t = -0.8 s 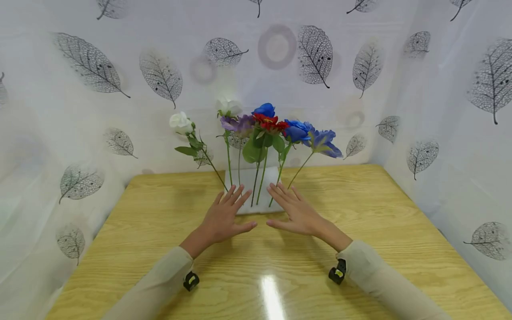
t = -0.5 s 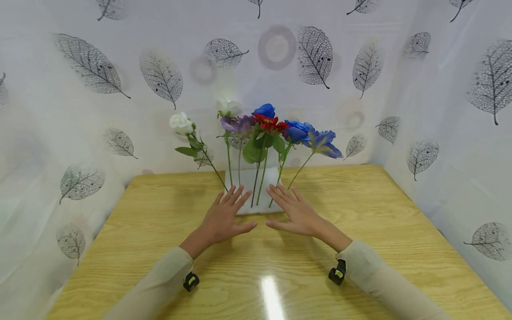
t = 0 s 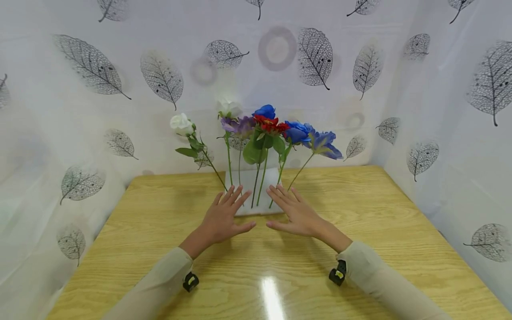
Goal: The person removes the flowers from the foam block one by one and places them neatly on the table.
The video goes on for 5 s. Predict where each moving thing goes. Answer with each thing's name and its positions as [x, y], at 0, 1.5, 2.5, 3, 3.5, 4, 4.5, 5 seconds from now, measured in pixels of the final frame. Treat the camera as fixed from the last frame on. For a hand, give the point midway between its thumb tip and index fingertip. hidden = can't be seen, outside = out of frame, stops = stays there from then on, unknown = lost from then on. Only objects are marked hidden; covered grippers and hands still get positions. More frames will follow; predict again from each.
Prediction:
white foam block: [253, 191] [255, 192] [233, 197] [212, 198] [201, 197] stops
pale blue-violet flower with bare stem: [322, 147] [322, 147] [297, 151] [273, 152] [261, 151] stops
blue rose with leafy green stem: [297, 134] [297, 134] [271, 139] [245, 139] [233, 139] stops
red gerbera daisy: [270, 126] [270, 126] [243, 130] [214, 130] [200, 131] stops

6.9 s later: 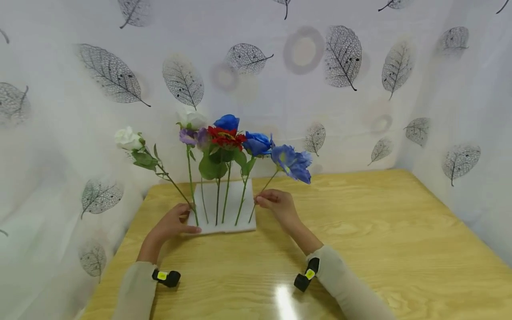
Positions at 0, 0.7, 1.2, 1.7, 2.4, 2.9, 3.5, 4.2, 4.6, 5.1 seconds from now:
pale blue-violet flower with bare stem: [290, 164] [288, 154] [296, 143] [291, 143] [276, 162] [271, 172] [270, 175] [270, 178] stops
right hand: [256, 197] [258, 193] [268, 184] [275, 186] [273, 203] [271, 208] stops

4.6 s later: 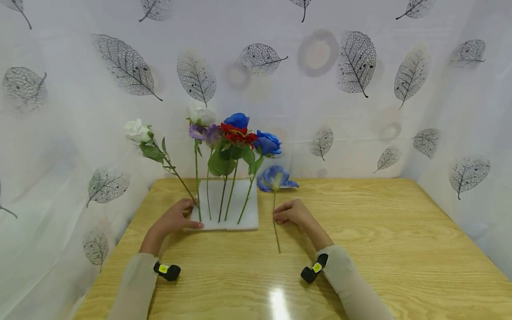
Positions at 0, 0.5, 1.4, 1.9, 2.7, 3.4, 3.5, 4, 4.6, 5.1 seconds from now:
right hand: [273, 214] [274, 213] [261, 195] [251, 194] [246, 199] [245, 200] [245, 200] [246, 198] stops

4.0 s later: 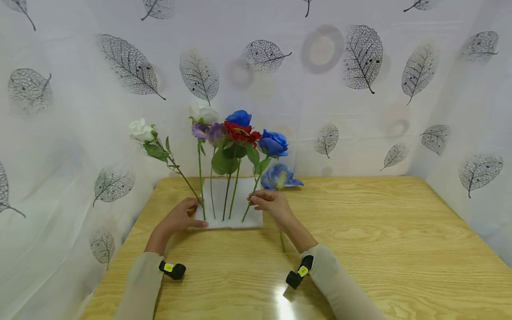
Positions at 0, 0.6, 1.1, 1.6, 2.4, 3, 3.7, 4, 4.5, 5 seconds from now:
blue rose with leafy green stem: [273, 145] [277, 144] [280, 144] [278, 145] [282, 149] [282, 147] [285, 146] [290, 146] [299, 139] [309, 133]
right hand: [250, 197] [252, 195] [253, 195] [252, 197] [251, 197] [252, 196] [254, 195] [255, 194] [262, 188] [279, 187]

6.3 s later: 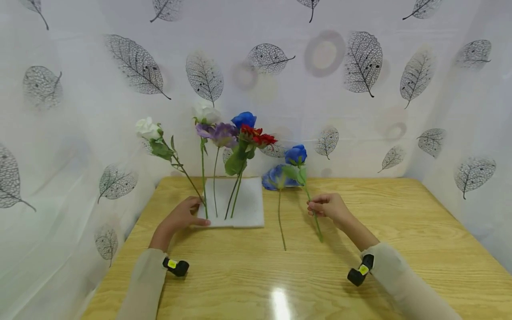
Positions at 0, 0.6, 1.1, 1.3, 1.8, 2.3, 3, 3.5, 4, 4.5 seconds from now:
blue rose with leafy green stem: [296, 157] [296, 168] [297, 173] stops
right hand: [309, 204] [304, 211] [303, 214] [302, 215] [302, 215] [301, 214] [304, 211] [286, 193] [252, 186] [240, 189]

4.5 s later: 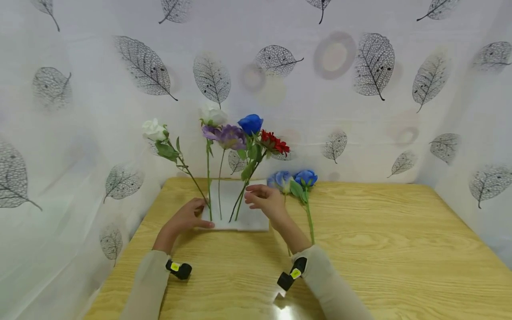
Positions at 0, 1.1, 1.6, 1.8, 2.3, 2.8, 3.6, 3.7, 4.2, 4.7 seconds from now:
right hand: [245, 192] [239, 197] [236, 202] [235, 203] [235, 204] [235, 202] stops

